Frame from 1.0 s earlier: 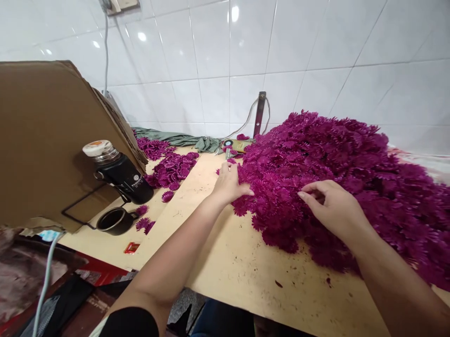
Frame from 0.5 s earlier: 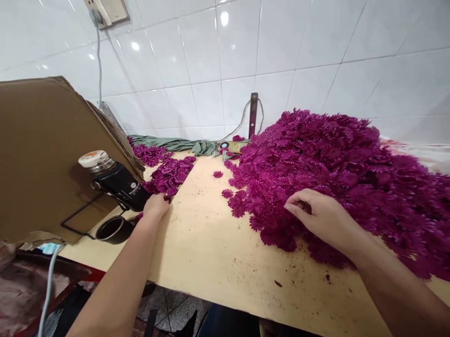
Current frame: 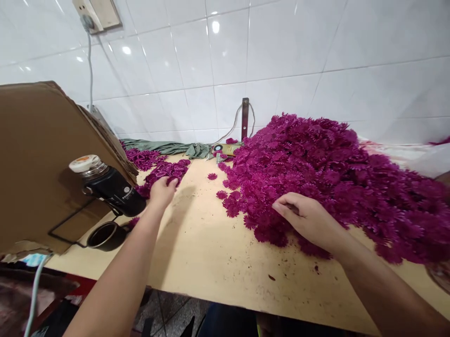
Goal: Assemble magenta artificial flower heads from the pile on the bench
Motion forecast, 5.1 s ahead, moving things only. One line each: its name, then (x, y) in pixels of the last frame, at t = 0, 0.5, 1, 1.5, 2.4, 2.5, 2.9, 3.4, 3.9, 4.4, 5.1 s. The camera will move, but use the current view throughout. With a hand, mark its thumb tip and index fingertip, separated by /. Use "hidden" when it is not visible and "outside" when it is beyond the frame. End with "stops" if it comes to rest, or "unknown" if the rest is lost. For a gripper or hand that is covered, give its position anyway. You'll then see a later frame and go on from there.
magenta fabric flower head: hidden (268, 195) (278, 199) (279, 209) (261, 196) (276, 194) (281, 197) (290, 199) (294, 199) (288, 196) (296, 197)
left hand: (178, 181)/(179, 183) (278, 189)/(265, 207) (291, 199)/(282, 209) (287, 209)/(275, 215) (269, 195)/(263, 201) (279, 199)/(273, 194) (276, 195)/(276, 197) (248, 179)/(251, 172) (297, 204)/(292, 202) (262, 172)/(256, 173) (299, 202)/(296, 195)
right hand: (273, 203)/(273, 211) (264, 200)/(265, 200) (278, 202)/(274, 192) (287, 173)/(288, 170) (281, 189)/(287, 201) (280, 188)/(292, 203) (280, 199)/(286, 203) (289, 202)/(287, 201) (293, 198)/(305, 211) (289, 201)/(293, 202) (292, 196)/(293, 199)

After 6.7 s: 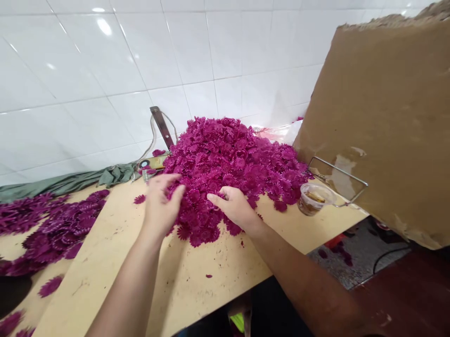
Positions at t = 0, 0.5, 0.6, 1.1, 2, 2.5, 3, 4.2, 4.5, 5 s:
magenta fabric flower head: (213, 195) (210, 200) (208, 201) (214, 193) (211, 200) (209, 195) (220, 203) (223, 194) (217, 190) (213, 195)
left hand: (184, 188)/(182, 181) (208, 192)/(203, 199) (182, 180)/(180, 187) (199, 192)/(201, 189) (171, 177)/(171, 181) (208, 193)/(208, 200) unknown
right hand: (209, 195)/(218, 202) (206, 206)/(216, 204) (206, 207)/(214, 205) (213, 189)/(220, 201) (211, 200)/(214, 205) (211, 196)/(211, 191) (219, 205)/(214, 201) (220, 192)/(230, 202) (218, 188)/(233, 199) (214, 192)/(223, 202)

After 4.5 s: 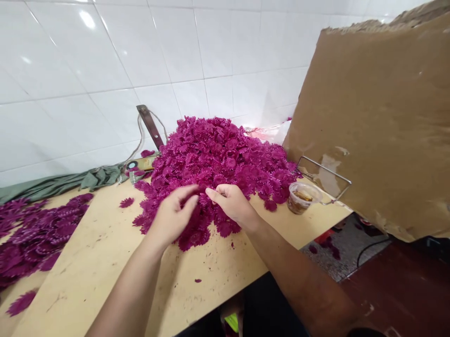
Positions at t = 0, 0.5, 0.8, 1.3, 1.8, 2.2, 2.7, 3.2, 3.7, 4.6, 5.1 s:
magenta fabric flower head: (206, 192) (201, 197) (210, 194) (199, 194) (198, 199) (200, 195) (221, 189) (221, 193) (219, 191) (228, 189) (220, 185)
magenta fabric petal disc: hidden (197, 199) (169, 188) hidden hidden hidden hidden hidden hidden hidden hidden
magenta fabric petal disc: hidden hidden hidden hidden hidden hidden hidden hidden hidden (190, 184) (209, 188)
left hand: (196, 198)/(194, 189) (202, 191)/(199, 194) (163, 186)/(167, 187) (201, 195)/(196, 199) (209, 199)/(191, 206) (185, 177)/(178, 190) (180, 185)/(178, 181) (211, 201)/(216, 200) (221, 200)/(219, 195) (201, 188)/(193, 179) (223, 193)/(216, 198)
right hand: (207, 190)/(222, 201) (202, 195)/(211, 205) (207, 197)/(212, 202) (191, 199)/(206, 206) (192, 211)/(206, 209) (196, 200)/(201, 204) (217, 195)/(219, 195) (217, 196)/(217, 196) (212, 192)/(224, 202) (221, 195)/(222, 195) (214, 192)/(213, 194)

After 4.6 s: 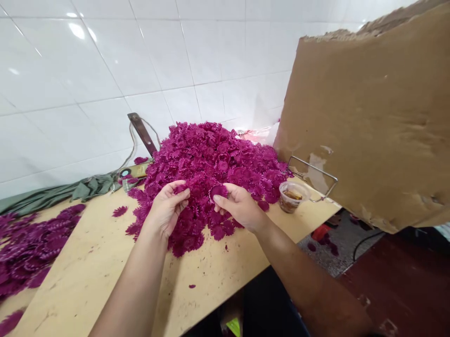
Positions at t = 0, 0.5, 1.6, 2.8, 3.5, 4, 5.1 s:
magenta fabric flower head: (219, 192) (210, 189) (230, 175) (231, 188) (222, 189) (219, 195) (220, 201)
magenta fabric petal disc: (181, 189) (199, 193) hidden hidden hidden hidden hidden
magenta fabric petal disc: hidden hidden hidden (175, 180) (207, 203) (212, 196) hidden
left hand: (193, 192)/(184, 184) (214, 196)/(207, 201) (199, 180)/(191, 180) (171, 179)/(165, 182) (208, 211)/(210, 195) (219, 198)/(213, 204) (179, 176)/(174, 184)
right hand: (212, 198)/(213, 198) (205, 196)/(204, 198) (225, 177)/(226, 174) (228, 192)/(229, 189) (218, 184)/(229, 196) (214, 197)/(219, 198) (219, 199)/(226, 205)

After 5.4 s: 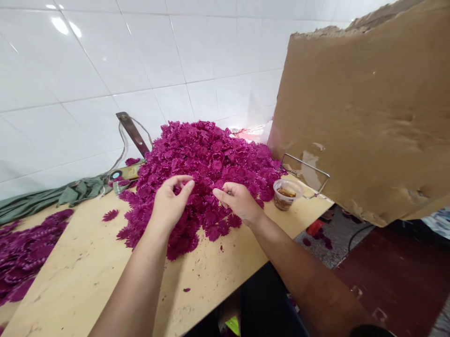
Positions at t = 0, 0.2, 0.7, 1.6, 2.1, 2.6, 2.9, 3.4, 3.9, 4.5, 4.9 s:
magenta fabric flower head: (218, 190) (217, 191) (221, 187) (233, 180) (206, 190) (215, 186) (222, 180) (214, 186) (217, 181) (204, 188) (217, 176)
left hand: (199, 183)/(195, 180) (222, 196)/(218, 198) (202, 190)/(193, 180) (195, 180)/(185, 185) (215, 195)/(206, 191) (214, 191)/(210, 187) (206, 191)/(206, 186) (216, 189)/(211, 189) (200, 186)/(199, 175) (205, 182)/(202, 201) (220, 195)/(214, 194)
right hand: (212, 189)/(225, 199) (213, 184)/(224, 200) (216, 188)/(222, 188) (228, 172)/(238, 186) (204, 193)/(207, 193) (214, 188)/(214, 189) (218, 176)/(232, 190) (211, 179)/(224, 192) (210, 182)/(217, 175) (199, 192)/(204, 191) (217, 170)/(218, 174)

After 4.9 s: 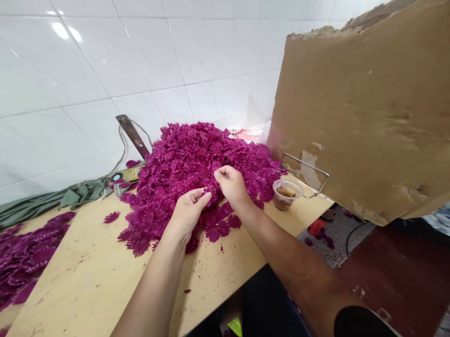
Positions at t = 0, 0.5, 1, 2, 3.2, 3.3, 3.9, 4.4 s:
magenta fabric flower head: (216, 177) (197, 196) (214, 177) (206, 189) (224, 171) (216, 181) (203, 188) (214, 182)
magenta fabric petal disc: hidden hidden hidden hidden hidden hidden (198, 190) (181, 187)
left hand: (219, 196)/(213, 195) (209, 195)/(198, 205) (200, 190)/(195, 206) (215, 193)/(205, 186) (167, 174)/(164, 173) (170, 176)/(167, 171) (203, 189)/(199, 197) (185, 193)/(179, 188)
right hand: (216, 171)/(217, 175) (194, 196)/(196, 195) (212, 173)/(217, 179) (201, 197)/(207, 188) (224, 171)/(228, 171) (215, 179)/(221, 176) (199, 184)/(211, 184) (210, 182)/(216, 176)

